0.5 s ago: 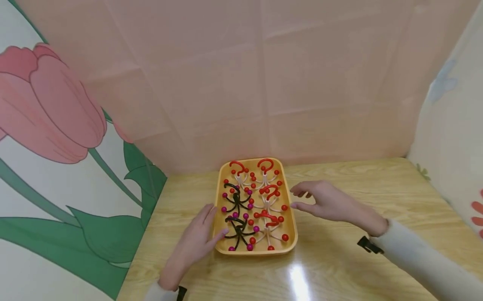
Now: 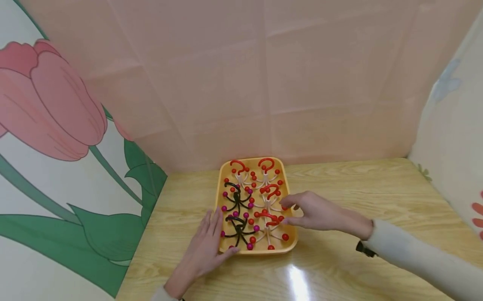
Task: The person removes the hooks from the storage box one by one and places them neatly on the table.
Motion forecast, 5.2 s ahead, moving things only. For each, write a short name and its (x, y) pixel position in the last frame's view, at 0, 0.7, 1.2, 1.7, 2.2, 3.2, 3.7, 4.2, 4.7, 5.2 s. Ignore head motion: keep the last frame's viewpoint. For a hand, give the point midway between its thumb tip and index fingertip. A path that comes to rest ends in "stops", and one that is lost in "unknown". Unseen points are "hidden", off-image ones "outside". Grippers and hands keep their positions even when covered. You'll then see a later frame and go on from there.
white multi-prong hook with red hanger and red ball tips: (267, 230) (267, 230) (267, 230) (267, 230) (268, 229) (279, 206) (294, 193) (307, 180) (312, 171) (306, 172)
right hand: (290, 216) (282, 227) (281, 226) (281, 229) (283, 225) (300, 191) (316, 176) (330, 163) (332, 154) (325, 154)

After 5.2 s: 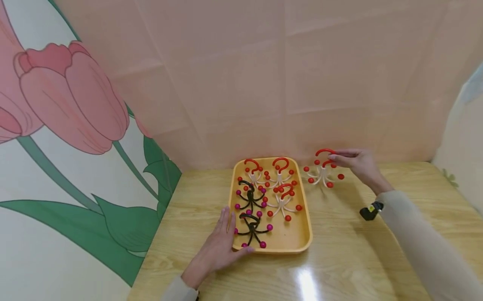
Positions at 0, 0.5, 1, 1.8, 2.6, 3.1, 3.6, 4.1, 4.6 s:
right hand: (341, 155) (341, 156) (340, 158) (337, 153) (301, 180) (276, 206) (265, 219) (261, 226) (261, 224)

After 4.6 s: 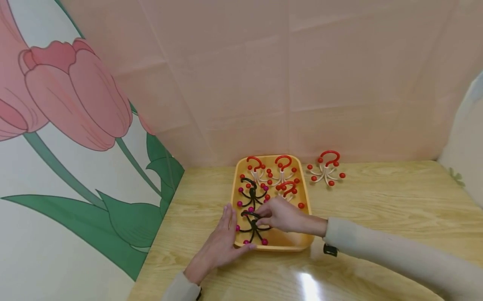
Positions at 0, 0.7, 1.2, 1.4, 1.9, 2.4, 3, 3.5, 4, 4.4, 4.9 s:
black multi-prong hook with magenta ball tips: (254, 226) (255, 225) (261, 217) (265, 209) (288, 194) (319, 177) (355, 171) (370, 170) (367, 170) (360, 171) (357, 171)
right hand: (263, 222) (265, 221) (273, 213) (279, 205) (305, 180) (342, 163) (381, 155) (394, 156) (388, 158) (381, 160) (376, 161)

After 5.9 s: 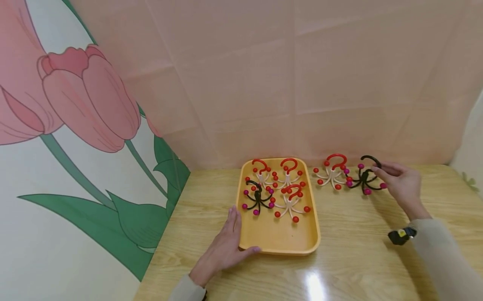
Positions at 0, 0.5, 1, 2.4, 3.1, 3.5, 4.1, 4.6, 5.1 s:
white multi-prong hook with red hanger and red ball tips: (289, 205) (289, 205) (289, 205) (289, 205) (289, 204) (289, 203) (288, 200) (303, 189) (326, 191)
right hand: (384, 167) (384, 155) (346, 167) (304, 188) (305, 191) (305, 192) (304, 189) (322, 175) (348, 174)

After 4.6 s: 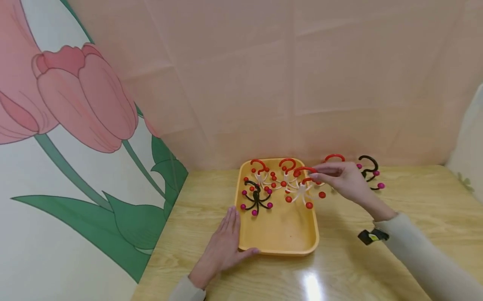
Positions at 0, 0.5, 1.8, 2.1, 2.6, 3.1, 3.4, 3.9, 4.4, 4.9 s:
white multi-prong hook with red hanger and red ball tips: (302, 189) (325, 191) (334, 197) stops
right hand: (321, 175) (347, 175) (355, 183) (355, 183) (357, 183) (355, 180) (349, 177) (325, 174) (291, 180) (271, 185)

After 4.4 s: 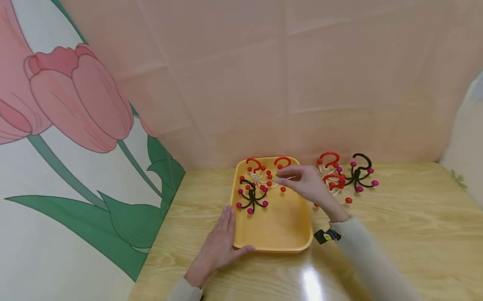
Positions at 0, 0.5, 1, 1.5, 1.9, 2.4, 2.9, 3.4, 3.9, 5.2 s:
black multi-prong hook with magenta ball tips: (252, 195) (252, 195) (252, 195) (251, 195) (251, 194) (252, 194) (257, 192) (288, 198) (332, 206) (371, 201)
right hand: (285, 179) (266, 184) (258, 186) (258, 187) (260, 185) (261, 185) (269, 182) (304, 186) (355, 195) (395, 193)

